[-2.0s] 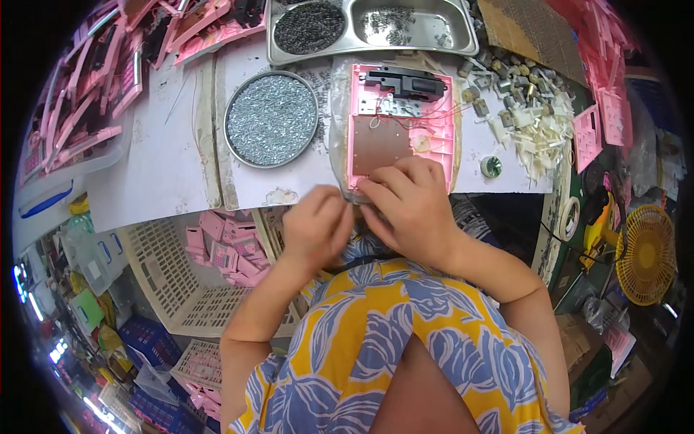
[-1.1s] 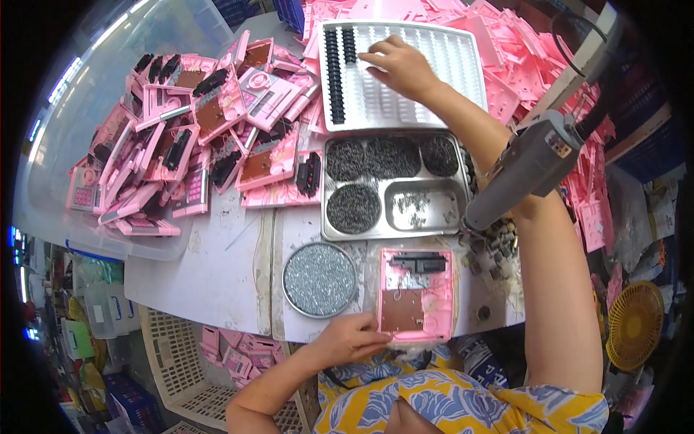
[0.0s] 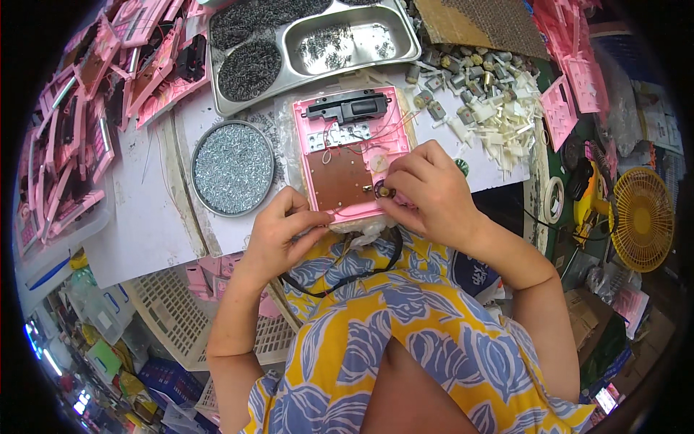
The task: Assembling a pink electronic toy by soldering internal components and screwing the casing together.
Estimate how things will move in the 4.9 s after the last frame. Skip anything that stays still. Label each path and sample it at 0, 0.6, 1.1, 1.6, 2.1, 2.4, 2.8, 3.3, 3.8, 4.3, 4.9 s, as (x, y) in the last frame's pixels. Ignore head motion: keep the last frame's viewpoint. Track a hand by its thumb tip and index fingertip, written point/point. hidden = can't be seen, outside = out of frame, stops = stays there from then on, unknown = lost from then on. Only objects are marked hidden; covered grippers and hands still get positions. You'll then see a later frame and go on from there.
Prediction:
white plastic latch: hidden hidden (491, 112) (483, 97) (407, 186) (452, 178) (477, 148) (468, 147) (411, 165) (396, 161) (394, 162)
small metal coil spring: hidden hidden hidden hidden (373, 177) (406, 157) (447, 135) (435, 137) (383, 165) (374, 164) hidden
left hand: (323, 234)/(328, 216) (323, 243)/(330, 216) (378, 52)/(383, 44) (375, 19)/outside (352, 165)/(355, 167) (375, 184)/(364, 179) (377, 169)/(368, 168) (390, 177)/(384, 170) (370, 210)/(374, 200) (370, 208)/(371, 196) (372, 203)/(375, 191)
right hand: (389, 193)/(391, 184) (451, 132)/(464, 115) (486, 122)/(491, 111) (485, 114)/(493, 95) (428, 202)/(425, 181) (458, 190)/(461, 164) (481, 164)/(482, 141) (472, 162)/(474, 137) (428, 173)/(423, 154) (415, 167)/(407, 150) (433, 117)/(428, 101)

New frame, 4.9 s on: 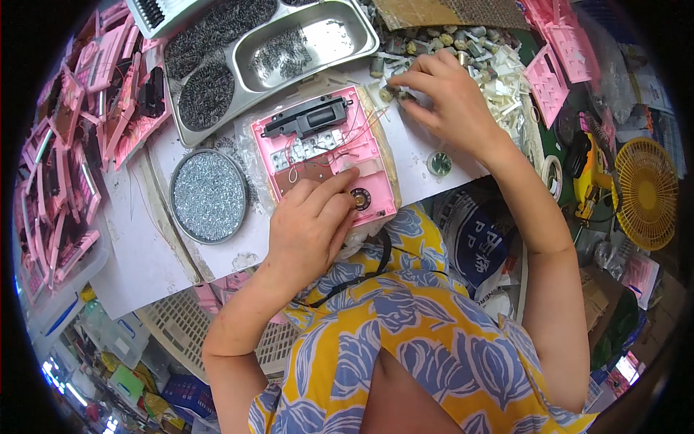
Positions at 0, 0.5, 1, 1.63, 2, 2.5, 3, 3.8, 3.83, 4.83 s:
small silver motor: (388, 93) (398, 148) (467, 122) (475, 156) (447, 159) (448, 158) (387, 198) (384, 223) (384, 223) (355, 135)
left hand: (349, 213)/(349, 202) (396, 160)/(390, 145) (427, 7)/outside outside outside (383, 205)/(387, 193) (375, 223)/(360, 186) (366, 229)/(363, 218) (366, 228)/(364, 217) (297, 169)/(291, 168)
right hand: (405, 111)/(397, 95) (407, 174)/(412, 146) (481, 143)/(450, 93) (473, 173)/(470, 141) (452, 173)/(445, 149) (450, 179)/(440, 144) (393, 219)/(374, 174) (393, 233)/(388, 217) (393, 232)/(387, 217) (364, 143)/(365, 122)

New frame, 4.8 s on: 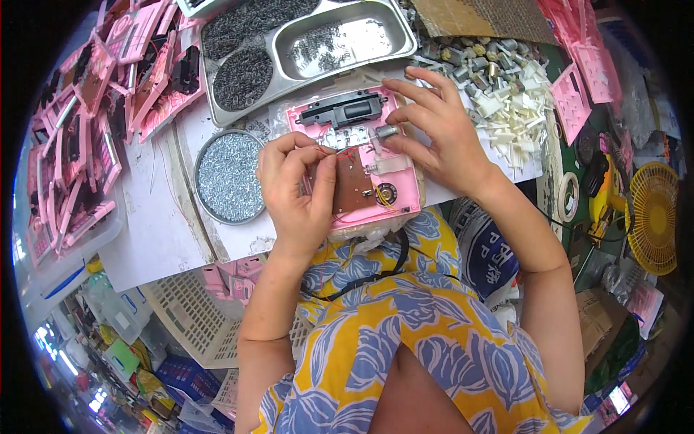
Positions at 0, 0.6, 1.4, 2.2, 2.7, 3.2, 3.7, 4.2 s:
black soldering iron: hidden hidden hidden hidden hidden (618, 174) (576, 177) (491, 185)
left hand: (327, 157)/(321, 156) (347, 134)/(341, 127) (335, 153)/(333, 145) (321, 175)/(312, 172) (368, 165)/(377, 150) (363, 158)/(363, 158) (375, 156)/(372, 149) (373, 150)/(368, 143)
right hand: (394, 140)/(397, 119) (361, 139)/(363, 128) (365, 147)/(359, 135) (375, 141)/(374, 130) (391, 172)/(387, 160) (611, 166)/(610, 165) (637, 206)/(632, 207) (475, 186)/(475, 163)

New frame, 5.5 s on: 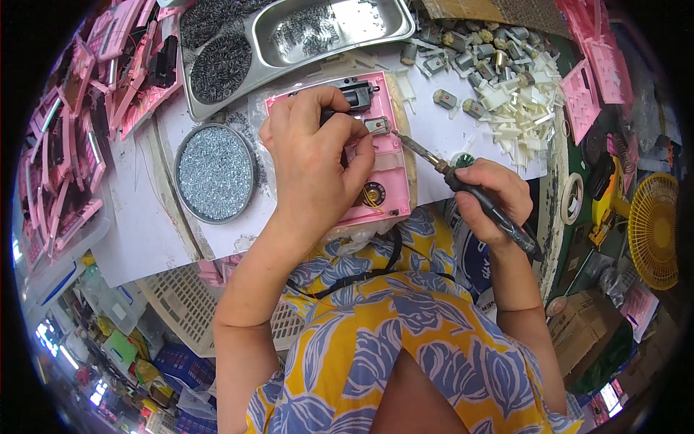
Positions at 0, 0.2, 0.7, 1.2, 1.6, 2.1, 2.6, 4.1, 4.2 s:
black soldering iron: (475, 195) (471, 193) (471, 191) (470, 192) (477, 192) (477, 184) (482, 186) (478, 176) (478, 176)
right hand: (452, 195)/(459, 173) (448, 192)/(453, 171) (449, 191)/(455, 168) (446, 190)/(452, 168) (453, 191)/(459, 169) (454, 182)/(460, 158) (457, 186)/(464, 162) (457, 177)/(464, 152) (455, 177)/(463, 152)

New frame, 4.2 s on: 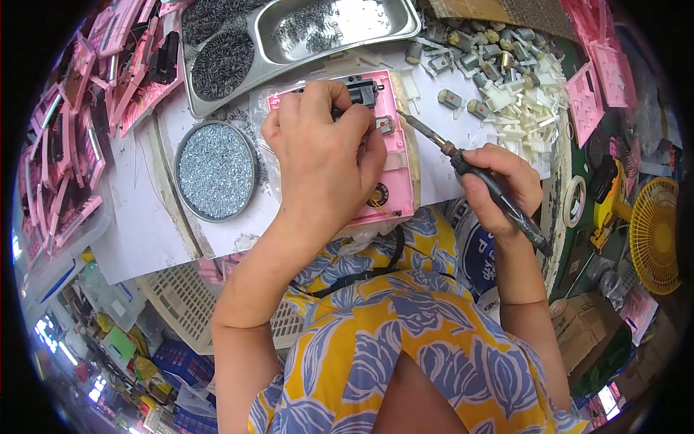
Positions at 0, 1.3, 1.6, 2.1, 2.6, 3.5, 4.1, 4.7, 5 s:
black soldering iron: (483, 178) (490, 186) (489, 184) (500, 175) (420, 99) (471, 137) (455, 163) (444, 168) (456, 164)
left hand: (370, 137)/(364, 128) (371, 136)/(364, 125) (371, 136)/(364, 125) (296, 162)/(293, 147) (335, 135)/(331, 130) (325, 128)/(318, 129) stops
right hand: (459, 179)/(467, 153) (469, 184)/(480, 160) (469, 182)/(478, 159) (480, 173)/(489, 148) (371, 125)/(366, 54) (427, 139)/(434, 93) (425, 163)/(429, 139) (418, 166)/(415, 147) (427, 164)/(428, 143)

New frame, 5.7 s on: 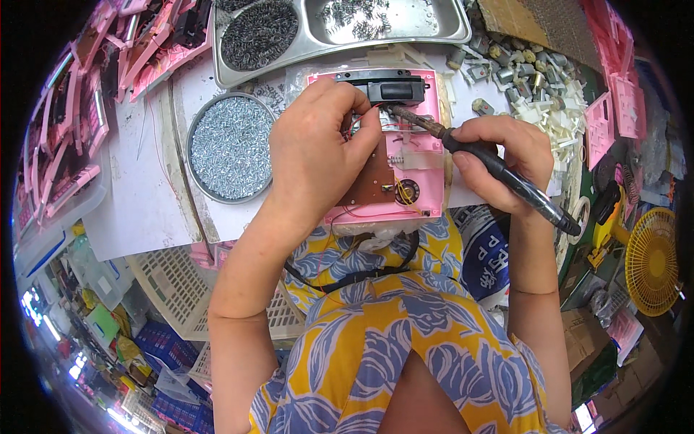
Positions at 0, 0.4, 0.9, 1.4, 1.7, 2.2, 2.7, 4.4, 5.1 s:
black soldering iron: (488, 163) (503, 170) (524, 172) (543, 186) (540, 191) (506, 230) (501, 226) (537, 227) (632, 220)
left hand: (370, 113)/(359, 115) (368, 111)/(357, 112) (361, 119)/(354, 106) (399, 186)/(405, 175) (404, 178)/(405, 168) (398, 180)/(401, 170) (397, 181)/(404, 171) (401, 201)/(404, 190) (384, 189)/(396, 176)
right hand: (453, 155)/(457, 134) (479, 167)/(486, 144) (506, 173)/(518, 147) (524, 184)/(535, 160) (524, 190)/(535, 165) (486, 230)/(490, 212) (477, 227)/(482, 210) (527, 229)/(531, 207) (637, 204)/(637, 204)

